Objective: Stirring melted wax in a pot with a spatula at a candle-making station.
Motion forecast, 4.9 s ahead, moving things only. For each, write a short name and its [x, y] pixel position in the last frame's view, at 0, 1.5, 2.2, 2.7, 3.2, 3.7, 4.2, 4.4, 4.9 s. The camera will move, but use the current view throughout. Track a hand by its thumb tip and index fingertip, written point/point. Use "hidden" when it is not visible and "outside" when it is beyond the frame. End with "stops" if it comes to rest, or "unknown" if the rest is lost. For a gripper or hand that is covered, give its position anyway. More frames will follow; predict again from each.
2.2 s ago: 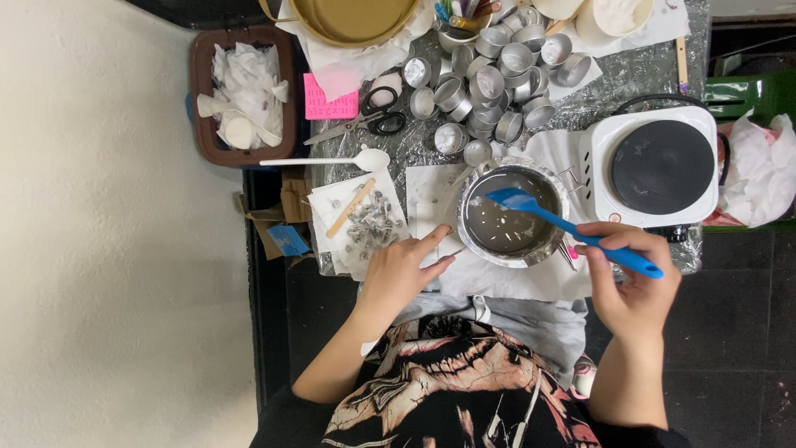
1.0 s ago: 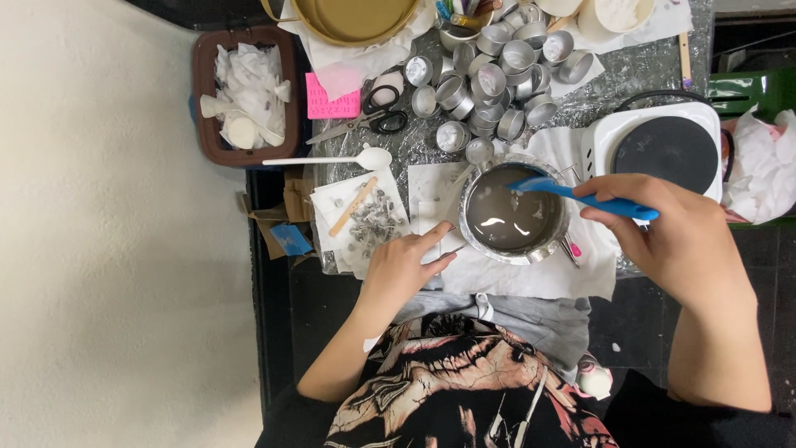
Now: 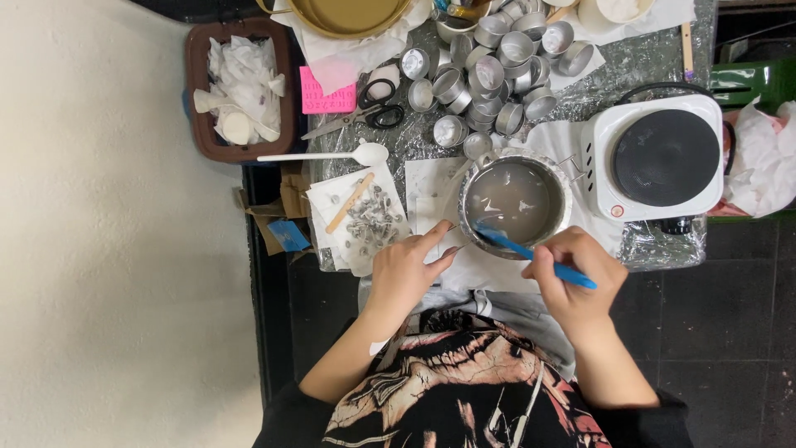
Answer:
blue silicone spatula: [534, 256] [512, 249] [603, 256] [548, 254] [520, 276] [567, 228] [566, 233] [564, 234] [590, 246]
right hand: [539, 242]/[549, 257] [503, 260]/[511, 261] [626, 269]/[627, 267] [559, 261]/[568, 265] [521, 291]/[528, 298] [600, 241]/[602, 227] [603, 234]/[603, 237] [597, 240]/[596, 243] [618, 266]/[633, 253]

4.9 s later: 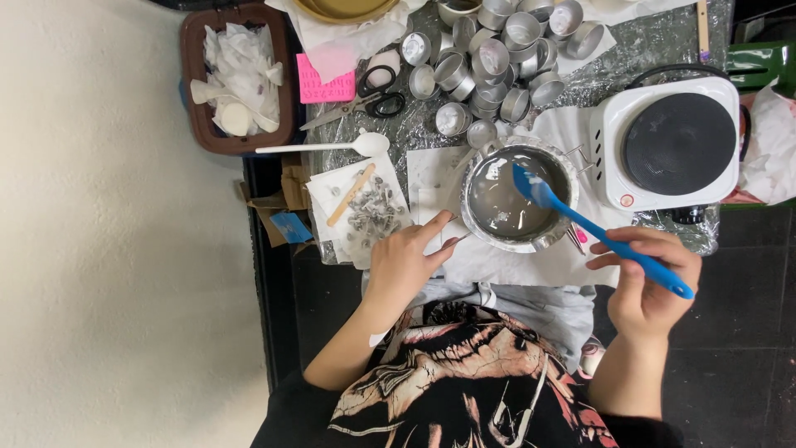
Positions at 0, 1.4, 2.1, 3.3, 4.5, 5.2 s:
blue silicone spatula: [598, 234] [609, 222] [583, 205] [602, 218] [614, 258] [583, 219]
right hand: [627, 254]/[643, 241] [652, 240]/[668, 229] [632, 192]/[641, 193] [650, 215]/[650, 218] [658, 314]/[669, 290] [646, 223]/[638, 221]

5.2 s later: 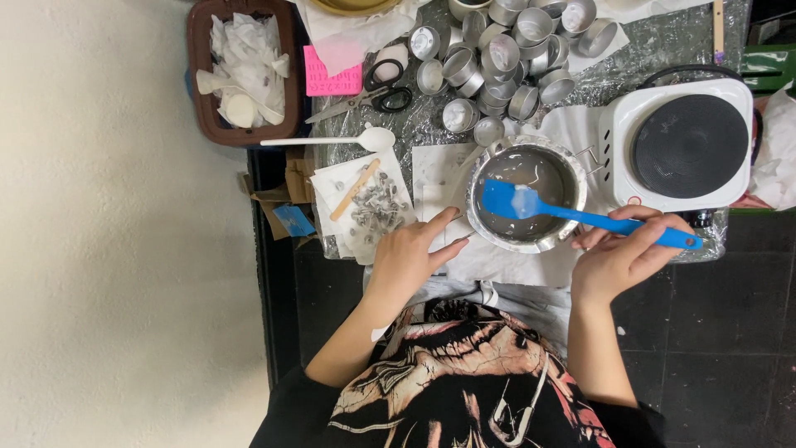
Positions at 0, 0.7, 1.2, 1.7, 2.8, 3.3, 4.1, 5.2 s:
blue silicone spatula: [590, 219] [637, 276] [613, 227] [609, 214] [610, 233] [603, 218] [607, 256] [623, 254]
right hand: [654, 225]/[646, 223] [701, 349]/[710, 316] [658, 236]/[662, 233] [684, 222]/[668, 219] [654, 246]/[663, 243] [672, 231]/[665, 228] [633, 302]/[656, 291] [663, 303]/[686, 286]

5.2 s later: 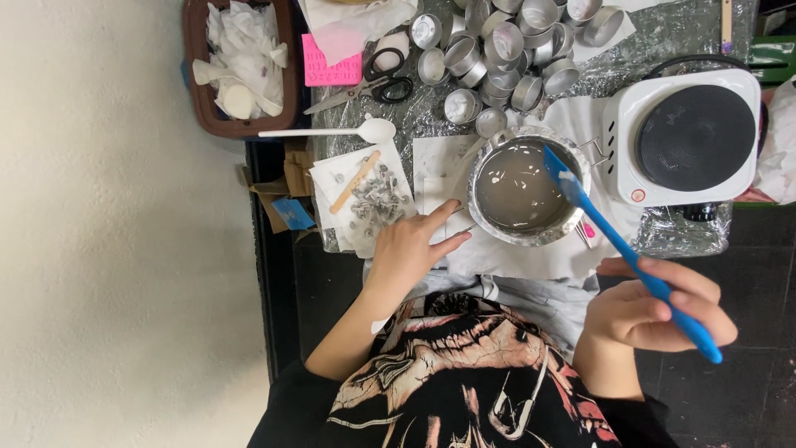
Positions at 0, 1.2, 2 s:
blue silicone spatula: [626, 253] [597, 213] [576, 223]
right hand: [666, 302]/[690, 285] [638, 217]/[649, 220] [608, 229]/[636, 232]

